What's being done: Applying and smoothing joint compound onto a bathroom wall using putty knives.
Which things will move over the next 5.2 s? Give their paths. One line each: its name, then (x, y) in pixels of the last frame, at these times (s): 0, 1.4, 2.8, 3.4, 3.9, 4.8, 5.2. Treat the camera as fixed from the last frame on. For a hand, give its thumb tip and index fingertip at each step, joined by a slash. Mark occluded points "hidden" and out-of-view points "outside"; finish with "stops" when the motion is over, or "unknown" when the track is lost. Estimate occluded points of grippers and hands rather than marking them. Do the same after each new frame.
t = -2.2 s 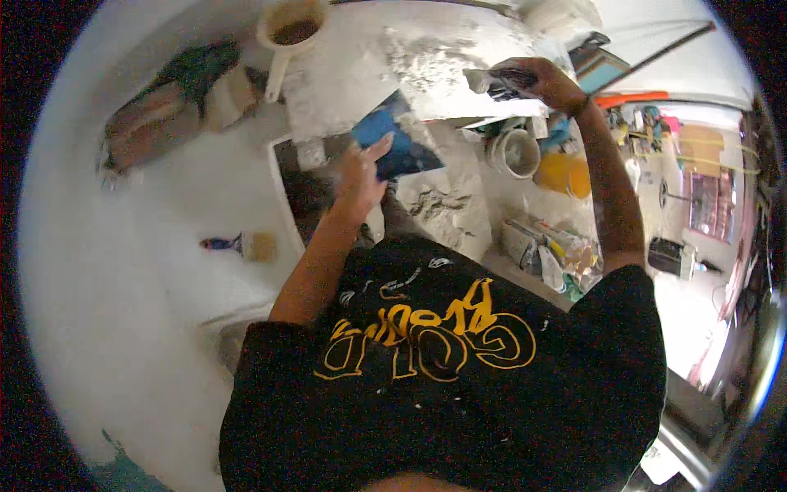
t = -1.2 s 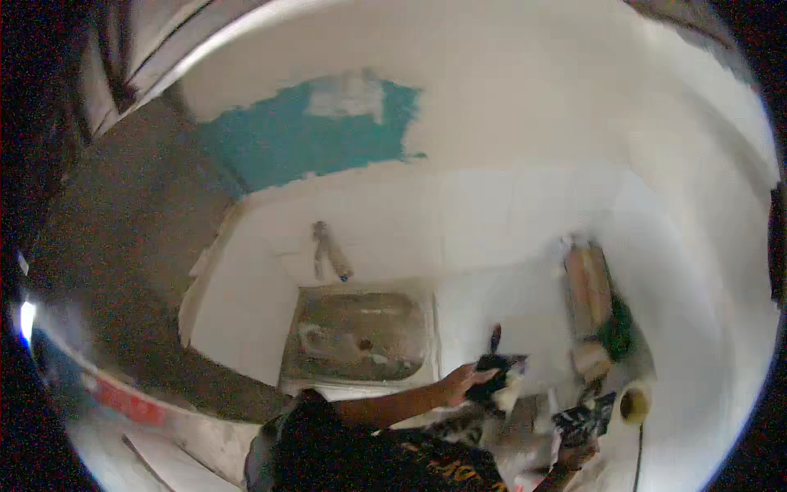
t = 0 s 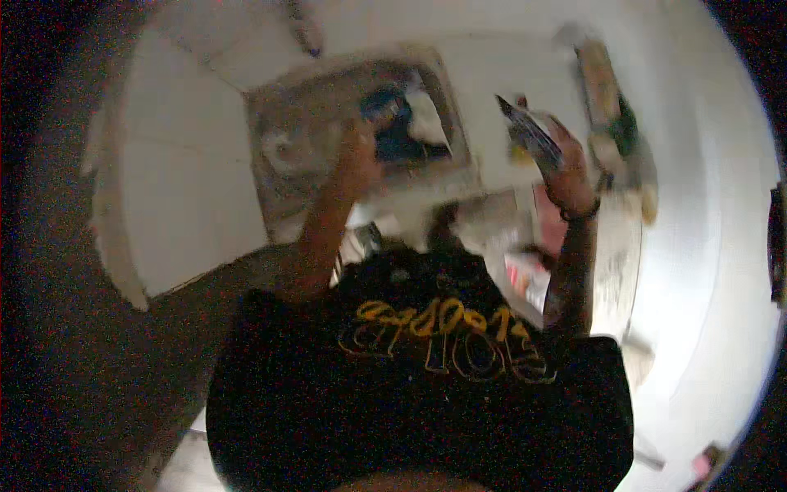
blue-handled wide putty knife: (406, 121) (409, 415) (470, 462) (470, 460) (471, 450) (483, 457) (482, 455)
black compound-smeared putty knife: (530, 132) (485, 337) (440, 75) (431, 76) (443, 121) (447, 75) (433, 67)
left hand: (417, 149)/(404, 118) (401, 412)/(403, 406) (454, 444)/(444, 434) (457, 441)/(450, 433) (460, 439)/(456, 431) (477, 454)/(463, 452) (473, 462)/(464, 447)
right hand: (535, 157)/(532, 127) (510, 331)/(501, 308) (426, 88)/(416, 68) (414, 97)/(404, 72) (421, 144)/(409, 119) (429, 87)/(419, 68) (419, 85)/(407, 64)

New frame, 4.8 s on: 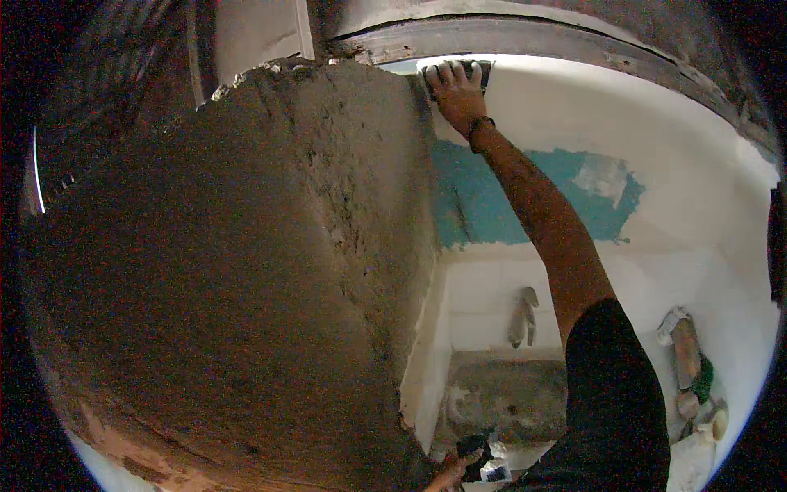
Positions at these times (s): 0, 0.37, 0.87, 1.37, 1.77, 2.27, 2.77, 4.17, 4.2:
blue-handled wide putty knife: (483, 459) (483, 457) (474, 449) (479, 453) (484, 458) (486, 452) hidden (460, 441) (460, 439)
black compound-smeared putty knife: (456, 76) (442, 68) (447, 133) (450, 76) (459, 80) (447, 68) (439, 145) (451, 127) (453, 134)
right hand: (438, 88)/(429, 68) (428, 86)/(416, 64) (431, 155)/(417, 132) (435, 92)/(424, 65) (443, 92)/(431, 71) (433, 87)/(418, 63) (426, 163)/(412, 140) (442, 138)/(422, 112) (441, 146)/(425, 121)

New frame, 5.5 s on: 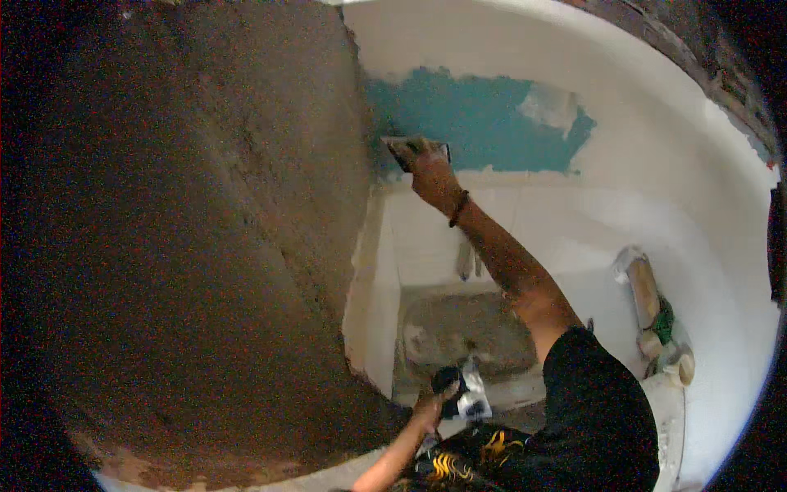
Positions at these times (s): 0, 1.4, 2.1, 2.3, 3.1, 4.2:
blue-handled wide putty knife: (462, 391) (431, 100) (402, 89) (419, 98) (421, 113) (412, 101)
black compound-smeared putty knife: (414, 153) (495, 121) (471, 98) (454, 96) (494, 128) (467, 107)
left hand: (457, 395)/(445, 379) (431, 96)/(429, 85) (388, 101)/(390, 78) (414, 86)/(412, 79) (406, 106)/(399, 102) (397, 95)/(395, 81)
right hand: (422, 166)/(399, 141) (518, 136)/(490, 100) (513, 119)/(467, 96) (497, 117)/(451, 92) (482, 141)/(483, 105) (484, 139)/(462, 99)

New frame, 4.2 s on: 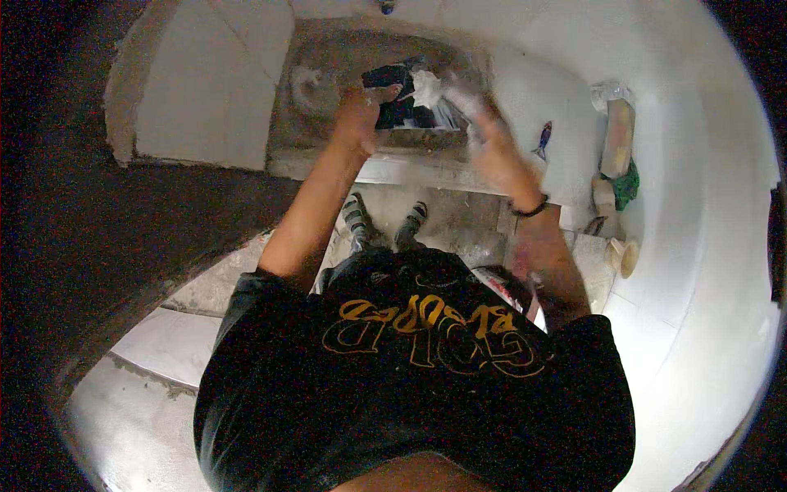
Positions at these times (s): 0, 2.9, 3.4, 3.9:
blue-handled wide putty knife: (409, 97) (379, 432) (451, 445) (472, 452)
black compound-smeared putty knife: (465, 103) (457, 221) (469, 90) (452, 93)
left hand: (395, 91)/(393, 77) (377, 429)/(374, 416) (450, 445)/(446, 433) (469, 449)/(461, 438)
right hand: (482, 136)/(460, 95) (463, 239)/(467, 212) (446, 97)/(444, 78) (432, 108)/(427, 87)

